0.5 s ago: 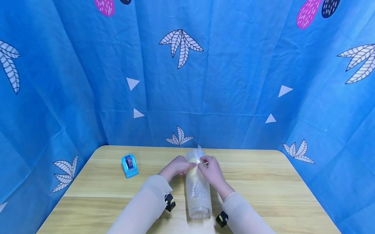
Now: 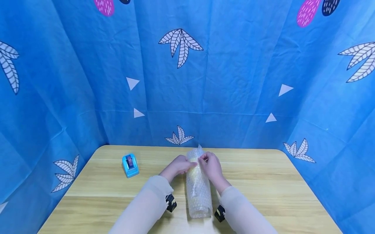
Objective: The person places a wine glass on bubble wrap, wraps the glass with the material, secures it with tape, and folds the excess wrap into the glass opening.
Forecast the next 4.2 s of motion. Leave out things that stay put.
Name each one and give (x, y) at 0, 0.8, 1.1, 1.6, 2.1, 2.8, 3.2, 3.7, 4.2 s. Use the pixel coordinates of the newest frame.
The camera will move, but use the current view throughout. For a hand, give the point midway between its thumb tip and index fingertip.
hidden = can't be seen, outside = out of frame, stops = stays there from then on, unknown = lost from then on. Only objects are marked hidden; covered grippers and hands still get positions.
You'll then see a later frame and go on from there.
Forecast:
bubble-wrapped yellow wine glass: (199, 182) (199, 182) (198, 182) (198, 183) (200, 183) (198, 181) (199, 173) (199, 165) (199, 161)
left hand: (191, 166) (190, 166) (190, 166) (190, 167) (189, 167) (188, 166) (188, 157) (189, 151) (188, 150)
right hand: (198, 160) (198, 161) (199, 160) (200, 160) (204, 160) (201, 164) (203, 154) (205, 147) (206, 147)

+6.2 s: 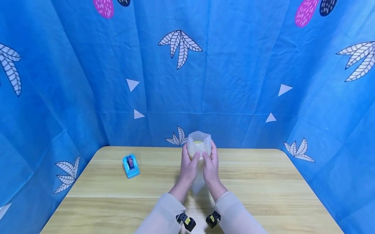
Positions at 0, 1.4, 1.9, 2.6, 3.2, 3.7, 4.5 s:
bubble-wrapped yellow wine glass: (199, 164) (199, 166) (200, 168) (200, 170) (200, 171) (199, 172) hidden
left hand: (192, 145) (192, 146) (191, 146) (192, 147) (196, 152) (197, 155) unknown
right hand: (205, 145) (200, 146) stops

